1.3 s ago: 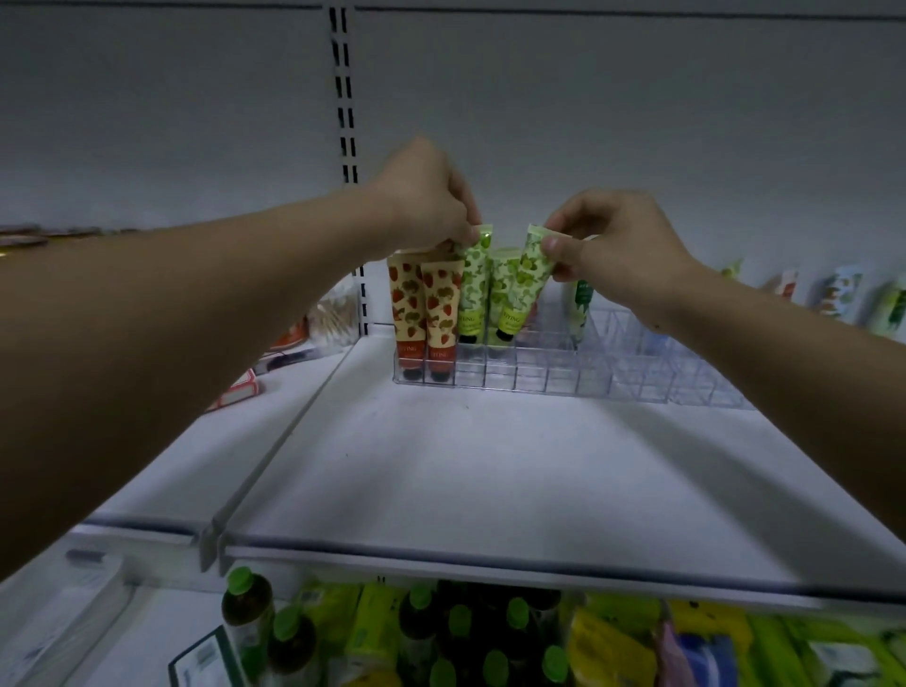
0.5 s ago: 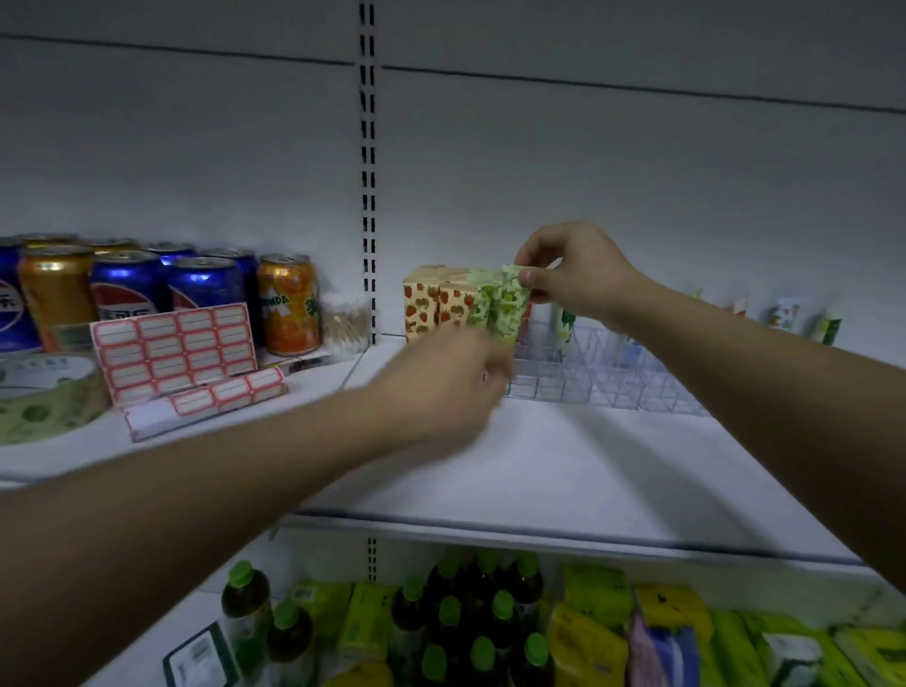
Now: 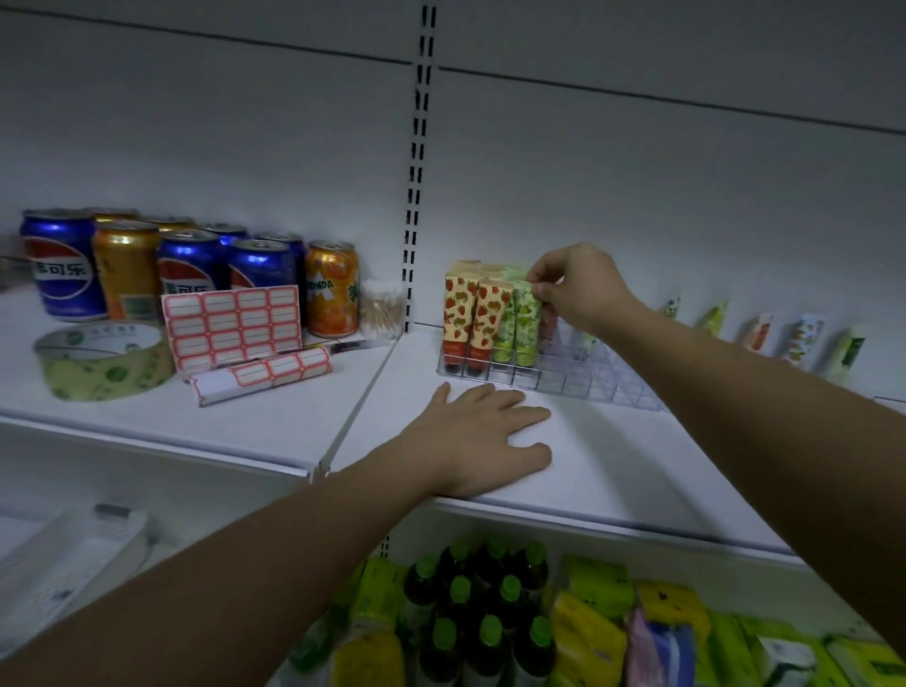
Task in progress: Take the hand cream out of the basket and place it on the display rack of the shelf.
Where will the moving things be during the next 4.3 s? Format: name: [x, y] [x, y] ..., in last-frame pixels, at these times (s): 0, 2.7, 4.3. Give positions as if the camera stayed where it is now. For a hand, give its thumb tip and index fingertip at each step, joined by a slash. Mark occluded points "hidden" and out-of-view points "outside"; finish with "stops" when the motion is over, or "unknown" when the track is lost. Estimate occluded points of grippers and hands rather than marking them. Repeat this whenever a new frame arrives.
left hand: [545, 443]/[547, 403] outside outside
right hand: [538, 286]/[529, 283] outside outside

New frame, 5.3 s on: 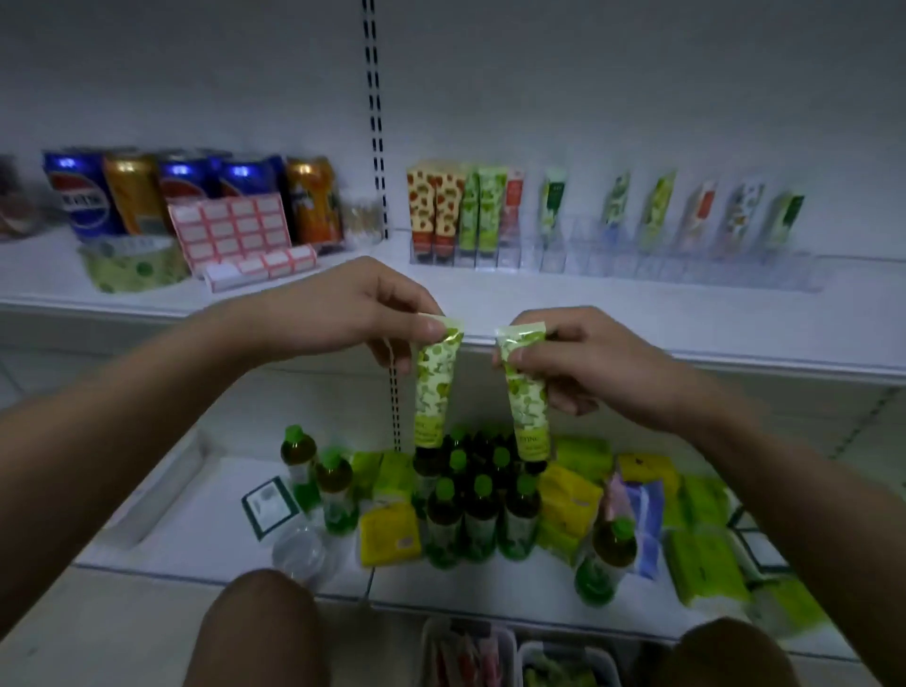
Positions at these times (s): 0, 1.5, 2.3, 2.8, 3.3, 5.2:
green patterned hand cream tube: [435, 387] [467, 223] stops
green patterned hand cream tube: [527, 397] [501, 193] [486, 206] [490, 217] stops
left hand: [443, 331]/[448, 344] [471, 181]/[460, 159] [480, 292]/[474, 281] [475, 288]/[472, 279] [444, 291]/[445, 303] outside
right hand: [508, 357]/[504, 373] [513, 147]/[507, 152] [488, 159]/[482, 159] [494, 167]/[489, 148] [475, 276]/[479, 287] outside

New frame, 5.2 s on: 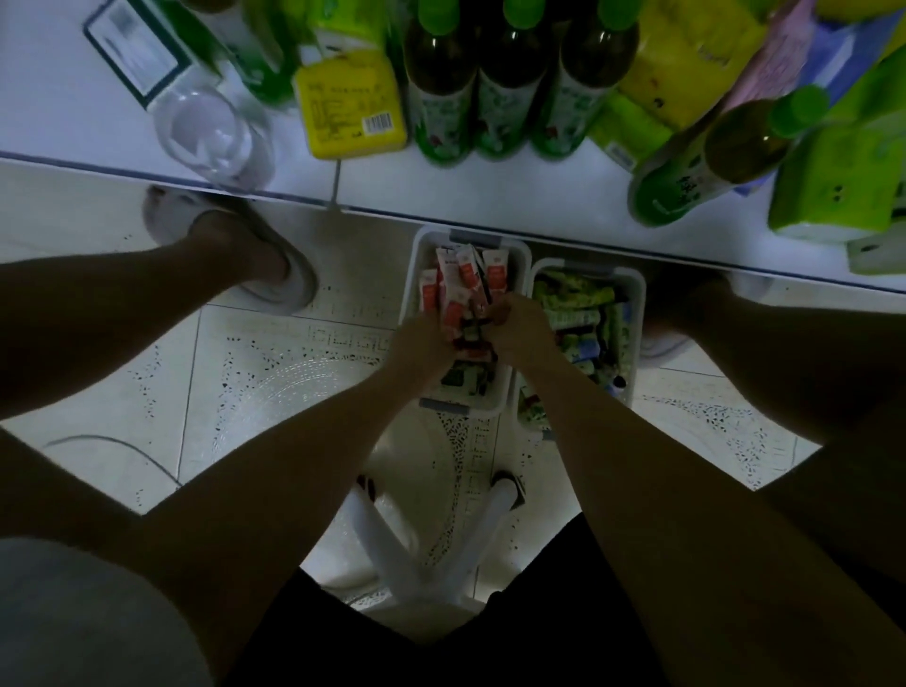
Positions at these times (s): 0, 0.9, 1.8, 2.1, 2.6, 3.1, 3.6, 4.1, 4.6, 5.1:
pink hand cream tube: [453, 309] [388, 252] hidden hidden hidden hidden hidden hidden hidden hidden
left hand: [466, 327]/[457, 327] [410, 286]/[403, 287] unknown
right hand: [487, 328]/[486, 323] [452, 329]/[448, 329] unknown

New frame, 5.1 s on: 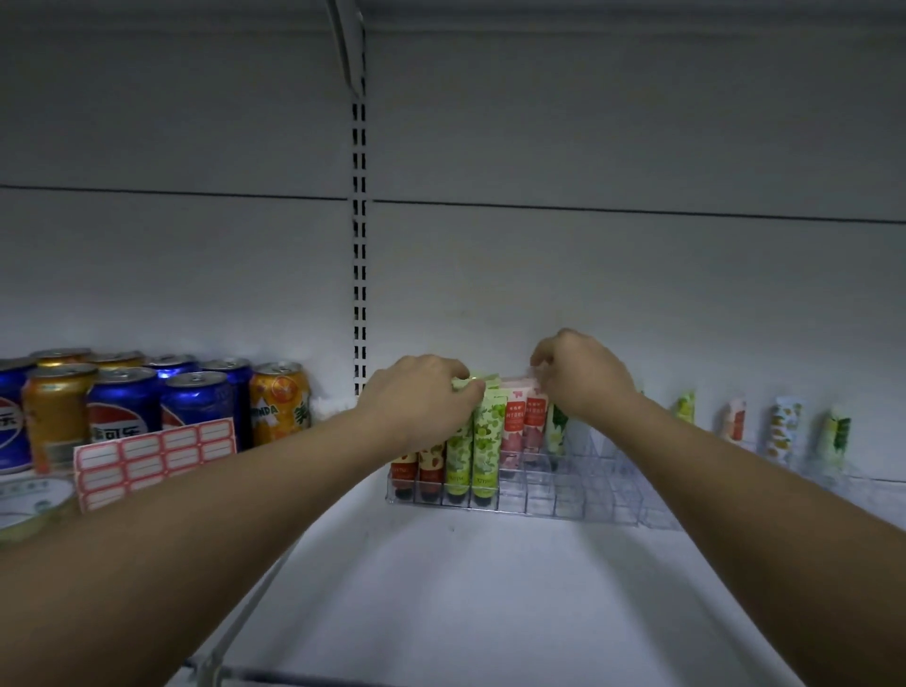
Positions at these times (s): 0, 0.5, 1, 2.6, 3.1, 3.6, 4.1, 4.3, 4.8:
pink hand cream tube: hidden hidden hidden hidden hidden outside outside outside [419, 659]
pink hand cream tube: hidden hidden hidden hidden outside outside outside outside [569, 635]
left hand: [485, 374]/[469, 370] [514, 398]/[484, 387] outside unknown
right hand: [542, 365]/[534, 363] [538, 386]/[548, 393] outside outside unknown

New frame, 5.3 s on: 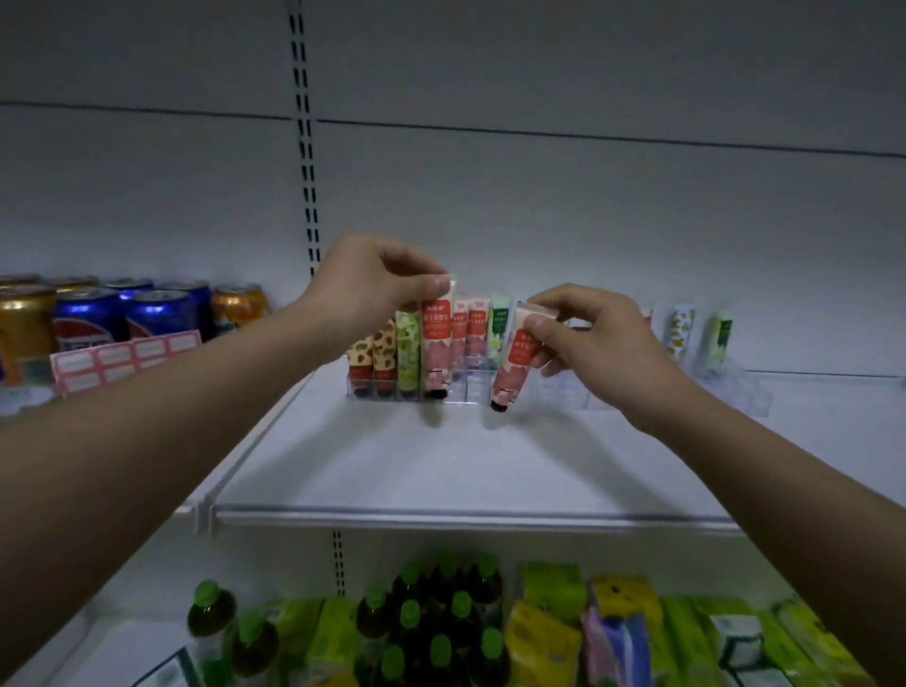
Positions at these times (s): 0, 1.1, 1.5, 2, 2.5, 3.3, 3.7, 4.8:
pink hand cream tube: [437, 336] [458, 328] [456, 348] stops
pink hand cream tube: [518, 357] [503, 312] [496, 316] [481, 317] [478, 340] stops
left hand: [442, 279]/[446, 272] [468, 288]/[469, 283] [462, 286]/[470, 275] [511, 454]/[515, 421] [511, 448]/[514, 420] [419, 540]/[418, 509] outside unknown
right hand: [532, 318]/[521, 314] [515, 263]/[504, 270] [503, 266]/[496, 275] [482, 271]/[474, 279] [481, 297]/[472, 287] [488, 476]/[495, 492] outside outside

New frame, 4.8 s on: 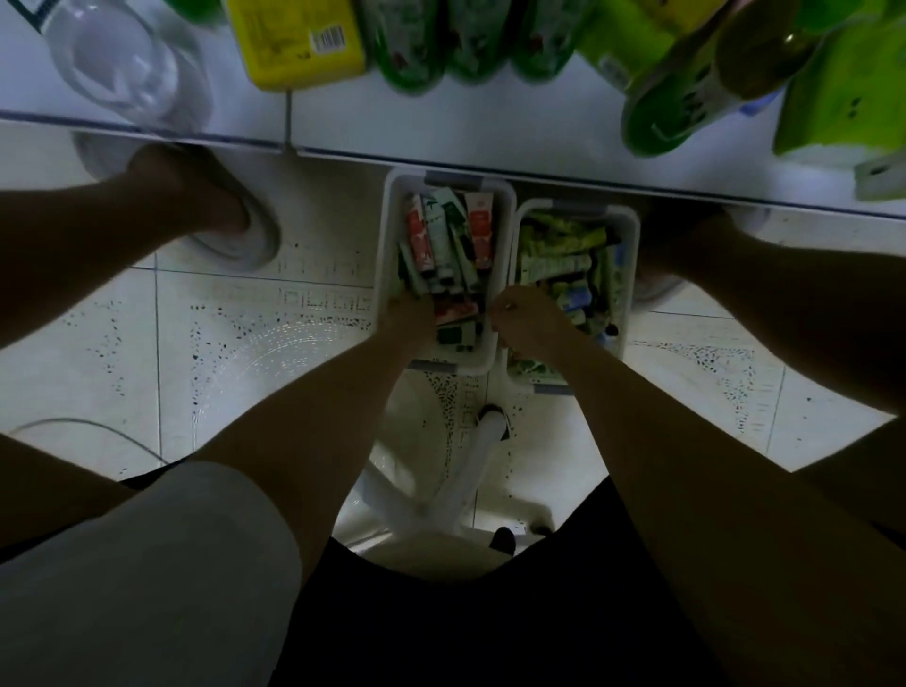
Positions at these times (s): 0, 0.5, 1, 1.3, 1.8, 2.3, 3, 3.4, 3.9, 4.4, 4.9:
pink hand cream tube: [453, 312] [435, 302] [398, 276] [384, 245] outside hidden hidden hidden hidden hidden hidden
pink hand cream tube: [480, 229] [480, 229] [470, 218] [451, 232] outside hidden hidden hidden hidden hidden hidden
right hand: [492, 312]/[494, 327] [485, 252]/[480, 249] [461, 224]/[467, 221] [434, 213]/[433, 218] outside unknown

